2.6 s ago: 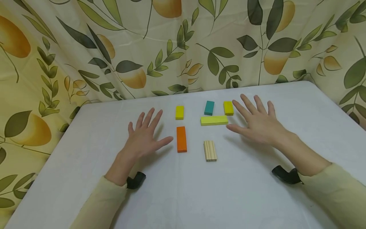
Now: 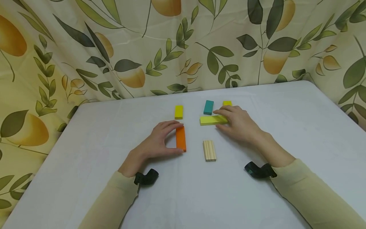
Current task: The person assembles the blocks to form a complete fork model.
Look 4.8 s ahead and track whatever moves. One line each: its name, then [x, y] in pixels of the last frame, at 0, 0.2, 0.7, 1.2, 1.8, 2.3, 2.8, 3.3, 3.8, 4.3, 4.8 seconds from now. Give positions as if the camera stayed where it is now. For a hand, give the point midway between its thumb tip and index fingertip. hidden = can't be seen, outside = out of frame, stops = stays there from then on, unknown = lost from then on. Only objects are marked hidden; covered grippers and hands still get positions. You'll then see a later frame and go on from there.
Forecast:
long orange block: [181, 139] [181, 139] [181, 139] [181, 139] [182, 138] [189, 137] [194, 137] [198, 136] [202, 135] stops
long pale yellow block: [213, 120] [213, 120] [213, 120] [213, 120] [212, 118] [208, 118] [206, 118] [204, 118] stops
left hand: [190, 138] [190, 139] [189, 140] [189, 140] [191, 138] [198, 137] [203, 137] [207, 136] [210, 135] [210, 136] [208, 140]
right hand: [222, 120] [222, 120] [224, 120] [225, 120] [224, 118] [220, 118] [217, 118] stops

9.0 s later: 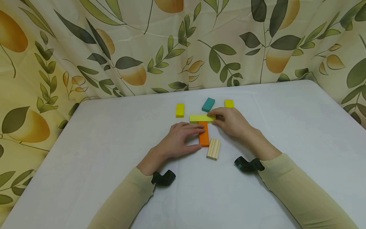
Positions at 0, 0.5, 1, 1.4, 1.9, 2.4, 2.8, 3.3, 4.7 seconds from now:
right hand: [217, 118] [217, 119] [217, 119] [217, 119] [218, 117] [220, 116] [221, 123] [220, 132] [217, 151]

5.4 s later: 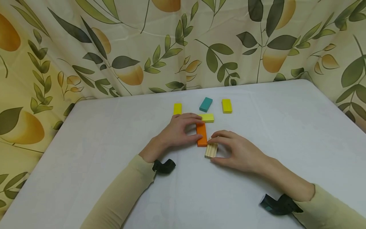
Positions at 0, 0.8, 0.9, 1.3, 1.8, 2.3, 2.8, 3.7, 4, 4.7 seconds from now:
striped natural wood block: [212, 149] [212, 148] [212, 148] [211, 148] [210, 150] [207, 154] [206, 158] stops
right hand: [216, 152] [217, 151] [217, 151] [216, 151] [215, 154] [213, 158] [211, 162] stops

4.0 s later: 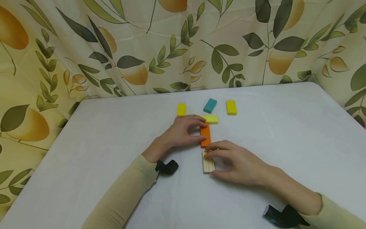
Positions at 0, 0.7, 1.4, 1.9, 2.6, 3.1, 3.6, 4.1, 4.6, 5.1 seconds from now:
right hand: [215, 166] [215, 166] [214, 163] [214, 162] [213, 161] [211, 161] [211, 161] [215, 150] [221, 134] [226, 120]

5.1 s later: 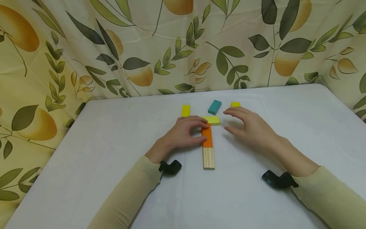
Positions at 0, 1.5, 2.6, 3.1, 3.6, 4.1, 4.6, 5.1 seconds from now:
short yellow block: [236, 106] [236, 109] [235, 109] [233, 111] [228, 111] [225, 111] [222, 110] [220, 109]
right hand: [231, 121] [240, 110] [240, 110] [238, 111] [234, 112] [230, 112] unknown

